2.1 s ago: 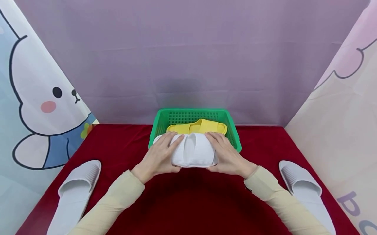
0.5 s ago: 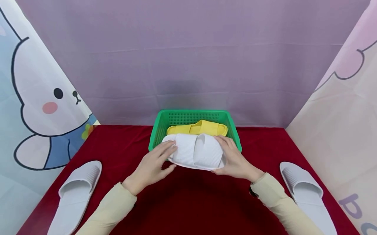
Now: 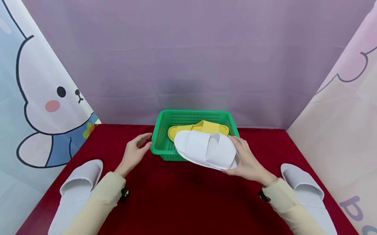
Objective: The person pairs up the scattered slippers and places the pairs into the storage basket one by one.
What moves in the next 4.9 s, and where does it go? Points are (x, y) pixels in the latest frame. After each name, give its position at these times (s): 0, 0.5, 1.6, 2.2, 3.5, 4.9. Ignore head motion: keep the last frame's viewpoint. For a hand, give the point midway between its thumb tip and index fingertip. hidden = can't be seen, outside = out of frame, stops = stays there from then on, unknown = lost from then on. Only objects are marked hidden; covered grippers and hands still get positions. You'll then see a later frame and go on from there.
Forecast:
nested pair of white slippers: (206, 149) (212, 147) (199, 136) (198, 141) stops
left hand: (150, 139) (154, 136) (155, 137) (154, 136) (154, 137) (114, 170)
right hand: (223, 154) (230, 151) (212, 136) (213, 138) (222, 137) (271, 172)

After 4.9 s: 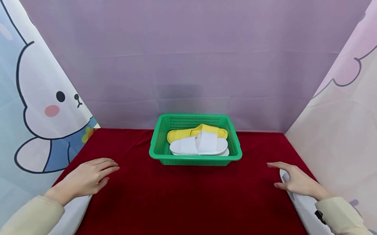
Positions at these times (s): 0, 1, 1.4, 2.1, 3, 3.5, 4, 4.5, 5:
pale lavender ribbed slipper: (74, 209) (74, 209) (77, 195) (77, 193) (81, 182) (98, 147) (108, 133) (120, 132) (143, 134)
pale lavender ribbed slipper: (306, 206) (306, 206) (307, 201) (305, 201) (299, 196) (283, 178) (276, 163) (274, 159) (265, 150)
left hand: (113, 175) (82, 179) (81, 186) (82, 190) (81, 173) (88, 143) (93, 135) (102, 137) (124, 141)
right hand: (270, 175) (292, 182) (295, 181) (298, 180) (299, 175) (294, 162) (292, 150) (292, 146) (287, 139)

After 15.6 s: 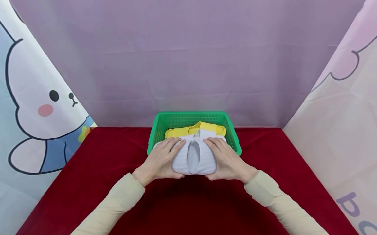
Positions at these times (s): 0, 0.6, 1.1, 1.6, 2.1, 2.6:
pale lavender ribbed slipper: (182, 157) (188, 158) (188, 166) (189, 162) (193, 129) (190, 118)
pale lavender ribbed slipper: (204, 157) (215, 160) (216, 167) (216, 164) (218, 130) (209, 118)
left hand: (183, 159) (161, 147) (151, 138) stops
right hand: (204, 158) (215, 161) (216, 167) (217, 164) (217, 132) (209, 117)

